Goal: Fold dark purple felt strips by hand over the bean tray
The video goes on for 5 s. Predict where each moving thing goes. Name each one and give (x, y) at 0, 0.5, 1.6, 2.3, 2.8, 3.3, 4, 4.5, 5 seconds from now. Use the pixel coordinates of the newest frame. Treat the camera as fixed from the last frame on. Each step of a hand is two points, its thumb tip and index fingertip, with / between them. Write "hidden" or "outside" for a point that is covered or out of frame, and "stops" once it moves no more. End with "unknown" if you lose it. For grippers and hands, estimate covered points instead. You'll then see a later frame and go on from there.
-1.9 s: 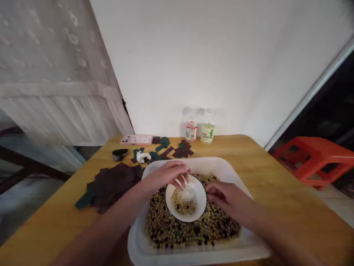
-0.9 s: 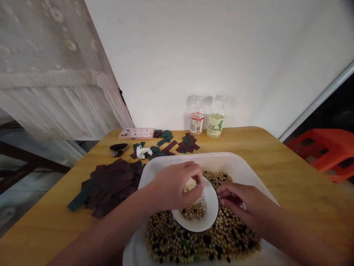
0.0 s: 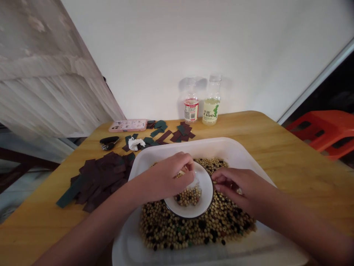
left hand: (192, 173)/(192, 175) (191, 173)/(193, 175) (185, 174)/(197, 161) (192, 179)/(200, 175) (183, 160)/(193, 156) (182, 159)/(196, 152) (183, 154)/(198, 148) (179, 146)/(190, 134) (180, 145)/(190, 133)
right hand: (218, 186)/(213, 189) (217, 186)/(211, 186) (218, 185)/(211, 183) (197, 155)/(193, 152) (191, 153)/(192, 151) (194, 146)/(194, 142) (198, 144)/(197, 138) (201, 138)/(203, 132) (227, 147)/(206, 116)

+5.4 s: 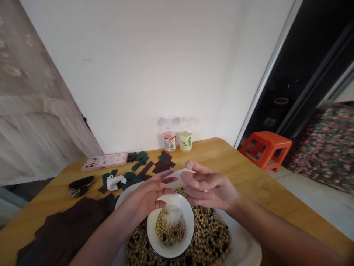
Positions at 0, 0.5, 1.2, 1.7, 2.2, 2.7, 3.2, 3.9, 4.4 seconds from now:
left hand: (166, 183)/(174, 171) (167, 183)/(173, 170) (166, 183)/(173, 169) (166, 183)/(174, 171) (165, 182)/(172, 169) (165, 182)/(172, 169) (164, 182)/(172, 169) (166, 183)/(170, 174) (158, 170)/(159, 164)
right hand: (199, 188)/(184, 170) (216, 251)/(204, 257) (188, 215)/(179, 204) (187, 211)/(180, 201) (186, 196)/(179, 186) (186, 196)/(178, 185) (186, 196)/(179, 185) (183, 198)/(179, 185) (180, 207)/(174, 195)

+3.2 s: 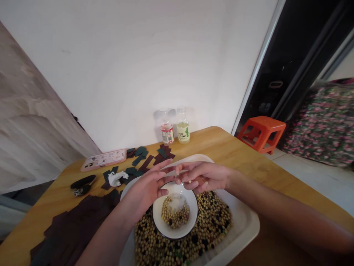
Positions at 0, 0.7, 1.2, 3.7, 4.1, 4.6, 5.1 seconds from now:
left hand: (165, 172)/(172, 159) (167, 173)/(170, 165) (157, 162)/(158, 156) (28, 121)/(44, 120) (131, 168)/(129, 162) (134, 168)/(132, 165) (134, 168)/(133, 164)
right hand: (186, 183)/(179, 174) (184, 185)/(179, 173) (182, 193)/(175, 183) (180, 199)/(174, 192) (179, 201)/(174, 196) stops

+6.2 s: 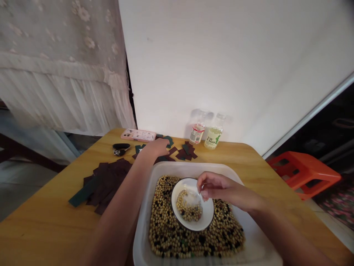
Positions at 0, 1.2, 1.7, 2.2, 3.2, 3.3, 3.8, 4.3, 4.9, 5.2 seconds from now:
dark purple felt strips (small bunch): (171, 151) (171, 151) (171, 151) (171, 151) (171, 151) (171, 151) (171, 151) (174, 151) (196, 155) (213, 184)
right hand: (204, 196)/(200, 189) (203, 195)/(199, 190) (203, 195)/(200, 190) (203, 195)/(199, 190) (202, 195)/(199, 190) (203, 195)/(199, 190) (202, 195)/(199, 190) (203, 194)/(200, 188) (212, 167)/(214, 164) (206, 179)/(207, 176)

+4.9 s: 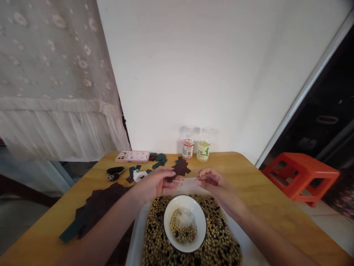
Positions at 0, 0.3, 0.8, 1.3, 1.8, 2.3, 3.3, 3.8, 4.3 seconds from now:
dark purple felt strips (small bunch): (172, 177) (184, 201) (185, 204) (186, 210) (185, 210) (185, 206) stops
left hand: (178, 173)/(178, 172) (185, 202)/(191, 195) (186, 205)/(192, 199) (187, 210)/(196, 205) (186, 210)/(194, 205) (184, 207)/(193, 202) (183, 205)/(191, 203) (183, 205)/(191, 202) (185, 202)/(192, 203)
right hand: (198, 183)/(201, 179) (194, 195)/(194, 192) (193, 198)/(191, 199) (193, 198)/(191, 197) (193, 199)/(192, 194) (195, 196)/(193, 195) (196, 197)/(193, 198) stops

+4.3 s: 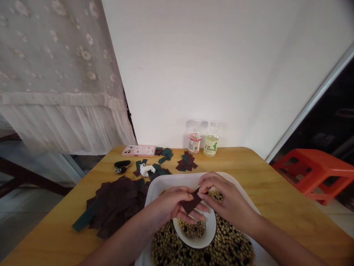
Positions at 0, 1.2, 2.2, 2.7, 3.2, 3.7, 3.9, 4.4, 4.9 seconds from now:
left hand: (194, 197)/(201, 199) (197, 199)/(197, 200) (196, 198)/(197, 199) (195, 196)/(195, 196) (194, 196)/(194, 195) (193, 196)/(194, 192) (194, 198)/(195, 194) (195, 200)/(197, 198) (195, 200)/(197, 198)

